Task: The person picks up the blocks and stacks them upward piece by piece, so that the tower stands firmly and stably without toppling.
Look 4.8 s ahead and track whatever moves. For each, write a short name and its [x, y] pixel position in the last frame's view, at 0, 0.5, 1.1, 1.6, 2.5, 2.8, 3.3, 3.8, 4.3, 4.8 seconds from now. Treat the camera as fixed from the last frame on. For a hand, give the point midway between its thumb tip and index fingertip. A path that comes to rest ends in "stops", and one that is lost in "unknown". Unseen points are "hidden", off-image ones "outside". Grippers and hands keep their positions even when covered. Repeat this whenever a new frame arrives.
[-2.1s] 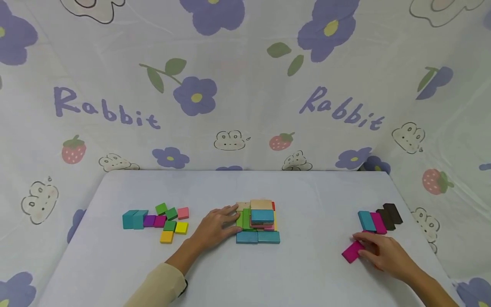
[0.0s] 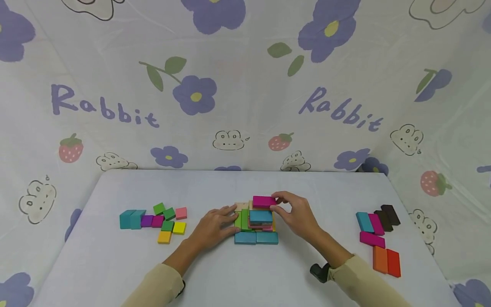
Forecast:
magenta rectangular block: [372, 240] [372, 240] [372, 240] [372, 240] [373, 239] [370, 239] [362, 241] [357, 240] [341, 228] [304, 215]
right hand: [273, 198] [270, 199] [316, 210] [360, 229] [371, 233] [368, 233] [360, 230] [355, 231] [343, 222] [310, 210]

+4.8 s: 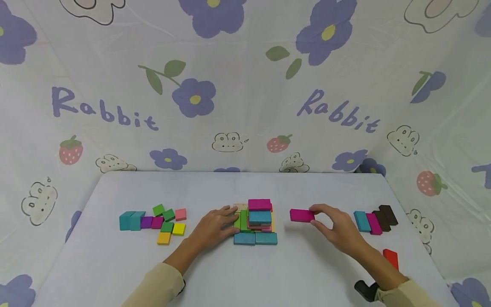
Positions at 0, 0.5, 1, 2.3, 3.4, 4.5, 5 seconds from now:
magenta rectangular block: [302, 216] [281, 213] [270, 215] [261, 214] stops
orange rectangular block: [376, 261] [376, 261] [376, 261] [376, 261] [375, 263] [368, 256] [355, 247]
right hand: [308, 210] [289, 209] [278, 209] [285, 211] [362, 243] [361, 242] [354, 236]

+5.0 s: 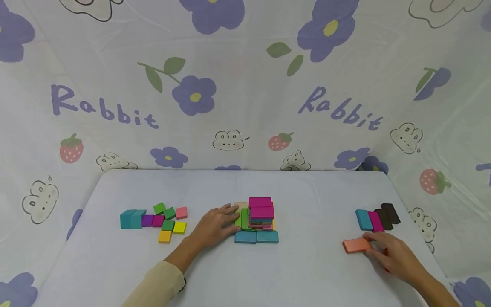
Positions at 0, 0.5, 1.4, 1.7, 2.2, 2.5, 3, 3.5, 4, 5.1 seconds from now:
orange rectangular block: [357, 246] [321, 216] [267, 201] [263, 200] stops
red rectangular block: [392, 260] [392, 260] [392, 260] [392, 260] [392, 260] [392, 260] [392, 260] [392, 260] [393, 261] [377, 253]
right hand: [356, 235] [326, 213] [276, 197] [272, 197] [272, 196] [290, 198] [347, 217] [377, 237] [380, 244] [374, 242]

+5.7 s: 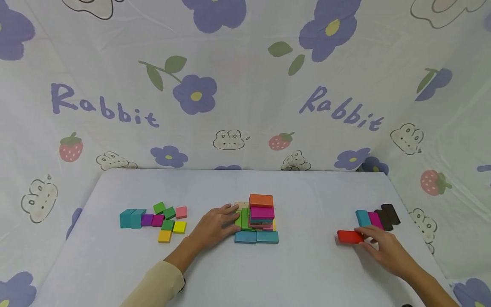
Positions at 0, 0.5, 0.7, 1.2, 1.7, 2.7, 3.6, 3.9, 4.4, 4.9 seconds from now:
red rectangular block: [351, 237] [311, 216] [299, 214] [277, 210] [266, 212] stops
right hand: [350, 229] [315, 211] [304, 209] [284, 207] [274, 209] [271, 208] [338, 202] [355, 211] [355, 216] [353, 216]

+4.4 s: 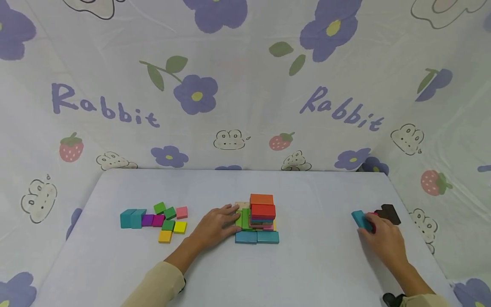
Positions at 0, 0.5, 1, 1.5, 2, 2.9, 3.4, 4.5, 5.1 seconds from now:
teal rectangular block: [361, 220] [356, 220] [327, 201] [286, 189] [268, 194] [262, 197] stops
right hand: [355, 216] [354, 216] [329, 199] [292, 188] [275, 192] [269, 195] [293, 194] [371, 219] [367, 216]

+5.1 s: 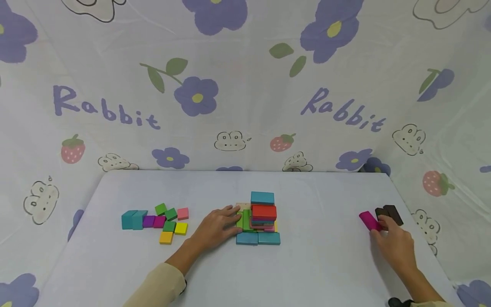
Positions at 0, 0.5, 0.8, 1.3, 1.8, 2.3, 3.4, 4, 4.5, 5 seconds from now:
magenta rectangular block: [370, 222] [354, 212] [338, 204] [305, 198] [280, 208] [267, 208] stops
right hand: [368, 217] [356, 208] [341, 202] [313, 197] [289, 204] [277, 205] [268, 203] [269, 203] [271, 200] [275, 202]

